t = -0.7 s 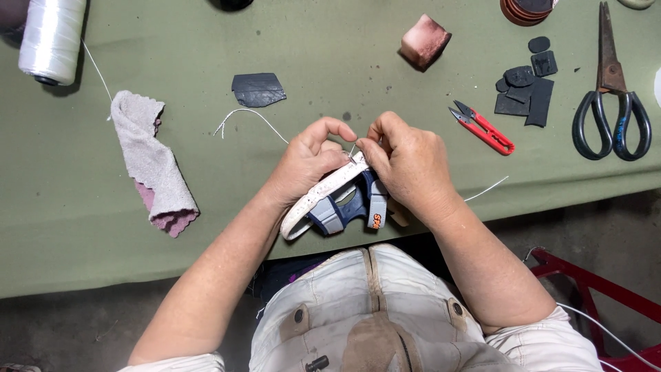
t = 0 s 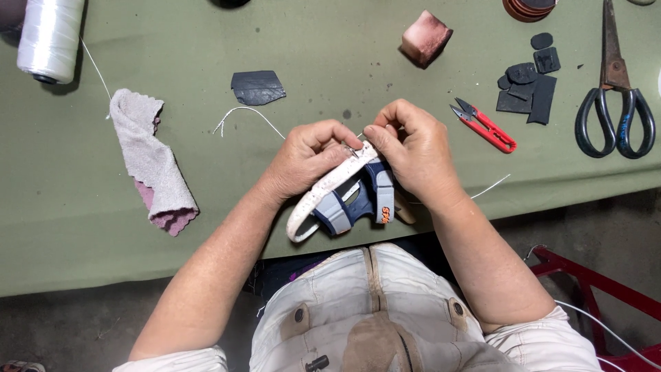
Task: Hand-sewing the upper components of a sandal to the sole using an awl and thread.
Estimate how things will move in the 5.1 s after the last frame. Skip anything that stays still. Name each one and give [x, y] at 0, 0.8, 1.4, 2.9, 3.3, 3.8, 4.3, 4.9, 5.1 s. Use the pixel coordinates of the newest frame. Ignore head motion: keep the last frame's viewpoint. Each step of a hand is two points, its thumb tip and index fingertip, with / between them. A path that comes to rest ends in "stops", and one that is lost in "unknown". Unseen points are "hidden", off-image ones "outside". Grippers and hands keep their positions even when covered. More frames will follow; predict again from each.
blue and grey sandal with white sole: [341, 194] [321, 178] [326, 181] [327, 183] [339, 178] [342, 177] [325, 176] [315, 159] [318, 153]
awl with wooden handle: [401, 208] [371, 193] hidden hidden hidden hidden hidden hidden hidden
length of white sewing thread: [359, 136] [340, 126] [342, 129] [318, 142] [323, 141] [324, 141] [270, 123] [263, 114] [262, 105]
left hand: [350, 152]/[357, 145] [330, 146]/[336, 139] [330, 158]/[335, 151] [314, 172]/[315, 168] [321, 180]/[312, 163] [319, 172]/[317, 162] [310, 161]/[312, 157] [298, 150]/[300, 145] [304, 152]/[301, 138]
right hand: [366, 130]/[376, 130] [363, 192]/[365, 177] [351, 180]/[345, 196] [328, 163]/[341, 177] [324, 162]/[336, 174] [337, 175]/[347, 181] [338, 171]/[328, 179] [352, 175]/[345, 163] [354, 175]/[346, 157]

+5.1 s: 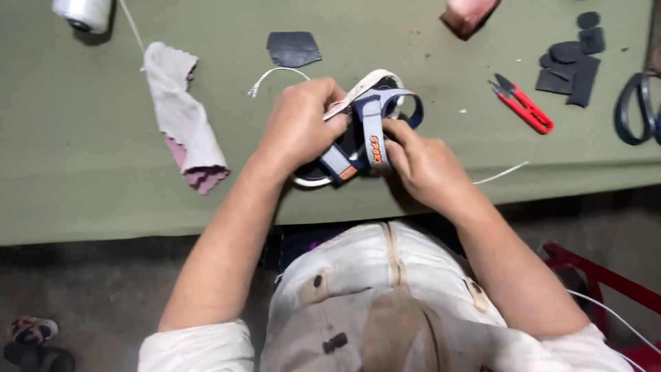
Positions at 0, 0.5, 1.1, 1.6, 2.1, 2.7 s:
blue and grey sandal with white sole: [354, 129] [369, 140] [341, 142] [344, 132] stops
awl with wooden handle: hidden hidden [419, 145] [465, 135] [449, 135] [443, 98]
length of white sewing thread: [305, 76] [390, 144] [372, 129] [370, 120] [366, 110] [384, 124]
left hand: [341, 127]/[340, 114] [368, 136]/[379, 106] [318, 84]/[310, 64] [330, 76]/[330, 82] [342, 104]/[353, 97] [339, 115]/[345, 114]
right hand: [389, 153]/[380, 136] [402, 152]/[397, 139] [410, 145]/[390, 134] [396, 122]/[392, 125] [392, 115]/[387, 116] [428, 99]/[423, 85]

